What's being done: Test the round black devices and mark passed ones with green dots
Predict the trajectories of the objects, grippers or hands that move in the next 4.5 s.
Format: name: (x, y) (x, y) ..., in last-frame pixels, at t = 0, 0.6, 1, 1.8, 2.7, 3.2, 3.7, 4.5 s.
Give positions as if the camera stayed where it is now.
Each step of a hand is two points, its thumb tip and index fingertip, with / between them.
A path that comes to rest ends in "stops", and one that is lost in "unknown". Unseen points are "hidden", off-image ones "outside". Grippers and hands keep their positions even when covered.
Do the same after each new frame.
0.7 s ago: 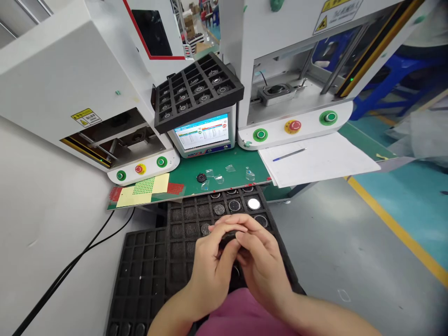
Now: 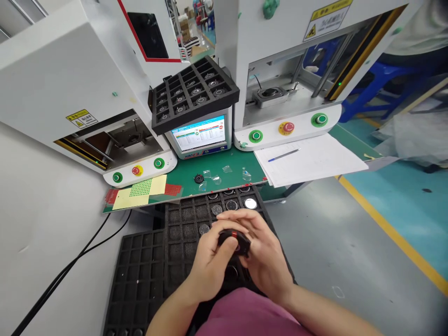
round black watch device: (234, 242) (232, 256) (230, 261) (233, 168) (224, 164) stops
round black watch device: (199, 178) (199, 178) (199, 178) (199, 178) (198, 172) stops
round black watch device: (132, 138) (132, 138) (132, 138) (132, 138) (132, 138) (141, 153) (151, 168) hidden
round black watch device: (270, 92) (270, 92) (270, 92) (270, 92) (270, 92) (272, 88) (297, 121) (274, 164)
left hand: (235, 237)/(248, 236) (223, 232)/(237, 243) (220, 238)/(233, 255) (202, 179)/(200, 175) unknown
right hand: (239, 241)/(233, 221) (226, 280)/(245, 242) (226, 288)/(252, 260) (228, 173)/(229, 162) (269, 110)/(272, 115) (266, 82)/(267, 80) (286, 122)/(288, 116) (222, 161)/(222, 156)

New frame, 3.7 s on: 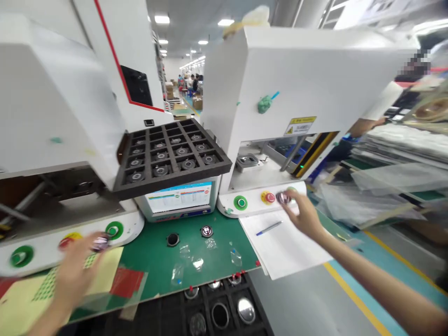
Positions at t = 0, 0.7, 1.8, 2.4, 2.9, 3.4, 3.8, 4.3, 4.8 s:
round black watch device: (206, 231) (204, 231) hidden (255, 160) (248, 158) stops
round black watch device: (173, 240) (170, 236) (94, 188) hidden hidden (81, 187) (78, 188) stops
round black watch device: (100, 243) hidden (148, 273) (148, 273) (148, 273) (148, 273) (146, 272) (146, 269) outside
round black watch device: (283, 197) (266, 241) stops
left hand: (105, 244)/(102, 232) (176, 243)/(172, 237) (90, 190)/(87, 186) unknown
right hand: (279, 200)/(279, 194) (208, 234)/(208, 226) unknown

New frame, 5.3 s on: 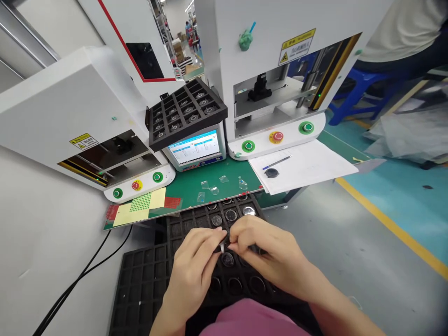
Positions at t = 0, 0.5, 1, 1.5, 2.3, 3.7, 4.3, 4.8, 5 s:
round black watch device: (224, 240) (227, 242) (196, 227) (185, 238) (187, 231) (181, 235) (203, 225) stops
round black watch device: (272, 173) (272, 173) (272, 173) (272, 173) (272, 173) (272, 173) (272, 173) (269, 167) (248, 178)
clear protective film: (223, 179) (223, 179) (223, 179) (221, 178) (196, 225) (184, 234) hidden hidden hidden
left hand: (215, 249)/(231, 233) (219, 250)/(234, 234) (194, 233)/(198, 222) (182, 235)/(187, 233) (190, 227)/(192, 227) (182, 233)/(184, 234) (205, 229)/(206, 225) (195, 236)/(195, 230) (209, 233)/(209, 233)
right hand: (236, 242)/(241, 260) (241, 249)/(243, 264) (234, 241)/(228, 250) (217, 172)/(217, 167) (208, 215)/(213, 197) (238, 211)/(249, 201) (265, 209)/(274, 205) (266, 156)/(270, 152) (246, 175)/(254, 162)

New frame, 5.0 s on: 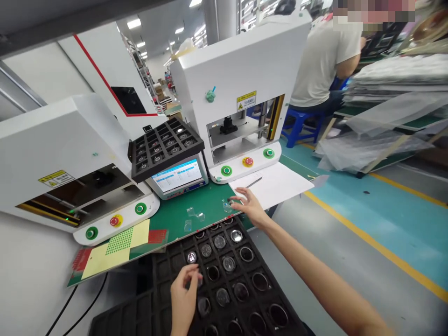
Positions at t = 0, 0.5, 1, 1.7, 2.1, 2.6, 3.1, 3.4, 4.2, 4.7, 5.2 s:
round black watch device: (232, 202) (206, 271) (202, 295) (204, 293) (204, 284) (209, 270) (203, 266) (204, 267) (184, 264) (185, 262) (186, 270)
left hand: (200, 269)/(200, 269) (206, 270)/(210, 264) (211, 296)/(203, 294) (206, 303)/(207, 293) (206, 294)/(204, 287) (208, 277)/(208, 273) (203, 275)/(202, 273) (205, 276)/(203, 273) (186, 267)/(182, 266) (186, 268)/(182, 267) (185, 270)/(185, 269)
right hand: (229, 201)/(234, 187) (213, 285)/(214, 238) (227, 285)/(233, 270) (229, 284)/(223, 267) (226, 281)/(226, 266) (227, 253)/(230, 240) (217, 270)/(215, 257) (220, 265)/(215, 255) (237, 214)/(245, 210) (233, 209)/(236, 205) (221, 231)/(228, 225)

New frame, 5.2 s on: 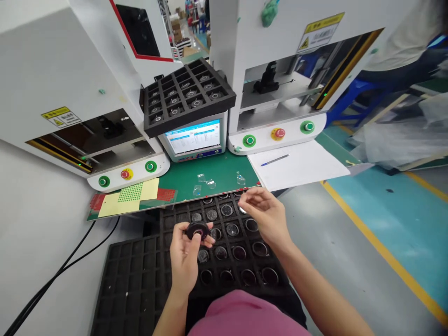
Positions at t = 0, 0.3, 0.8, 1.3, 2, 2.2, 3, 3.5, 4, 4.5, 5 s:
round black watch device: (198, 231) (206, 236) (216, 245) (213, 241) (195, 244) (206, 265) (215, 274) (217, 268) (219, 270) (219, 270) (222, 264)
left hand: (197, 230)/(195, 229) (197, 236)/(209, 221) (206, 249)/(217, 231) (215, 245)/(220, 229) (189, 256)/(202, 230) (200, 289)/(205, 241) (214, 307)/(215, 251) (219, 298)/(207, 248) (222, 302)/(212, 253) (220, 298)/(212, 252) (225, 294)/(221, 249)
right hand: (239, 200)/(247, 195) (225, 240)/(235, 234) (222, 239)/(234, 236) (222, 237)/(225, 232) (225, 241)/(240, 234) (225, 250)/(239, 238) (229, 246)/(241, 239) (231, 275)/(244, 253) (226, 285)/(242, 260) (226, 277)/(242, 258) (225, 267)/(237, 256)

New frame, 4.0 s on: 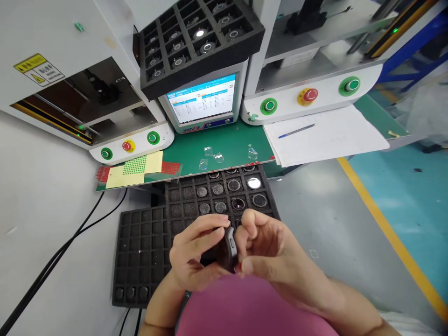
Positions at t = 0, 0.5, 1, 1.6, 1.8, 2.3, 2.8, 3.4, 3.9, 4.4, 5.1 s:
round black watch device: (227, 248) (228, 248) (231, 242) (219, 221) (220, 224) (229, 232) (255, 233) (267, 234) (274, 233) (271, 231) (264, 228)
left hand: (229, 278)/(220, 231) (228, 274)/(221, 230) (233, 271)/(232, 228) (209, 214)/(227, 217) (221, 215)/(229, 222) (233, 237)/(242, 224) (256, 241)/(261, 225) (261, 242)/(270, 234) (262, 240)/(267, 218) (256, 237)/(266, 223) (260, 235)/(265, 224)
right hand: (238, 267)/(256, 239) (237, 259)/(255, 237) (237, 248)/(248, 233) (236, 220)/(229, 208) (232, 221)/(216, 204) (232, 227)/(221, 228) (276, 225)/(248, 225) (270, 229)/(258, 223) (281, 222)/(259, 226) (277, 219)/(258, 224) (274, 225)/(253, 220)

